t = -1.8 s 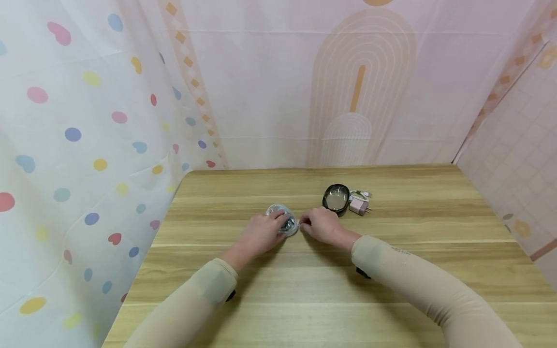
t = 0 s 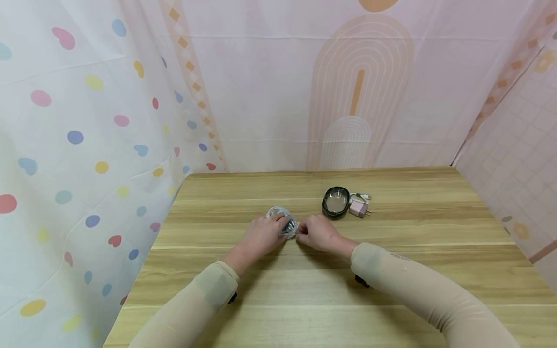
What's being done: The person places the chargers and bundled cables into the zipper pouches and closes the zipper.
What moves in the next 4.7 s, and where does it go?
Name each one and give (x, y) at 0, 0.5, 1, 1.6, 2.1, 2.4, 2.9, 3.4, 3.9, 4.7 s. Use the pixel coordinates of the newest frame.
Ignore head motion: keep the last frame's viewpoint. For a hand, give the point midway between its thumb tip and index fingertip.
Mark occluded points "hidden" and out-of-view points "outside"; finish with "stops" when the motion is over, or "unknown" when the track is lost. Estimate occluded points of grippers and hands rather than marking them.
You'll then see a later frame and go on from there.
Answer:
right hand: (285, 237) (285, 236) (287, 235) (293, 229) (292, 224) (292, 223) (292, 225) (291, 228) (289, 233) (285, 235)

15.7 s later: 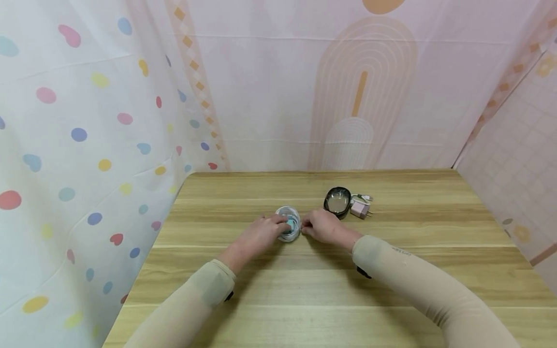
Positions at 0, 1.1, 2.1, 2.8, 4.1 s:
right hand: (291, 231) (289, 227) (287, 220) (286, 219) (288, 223)

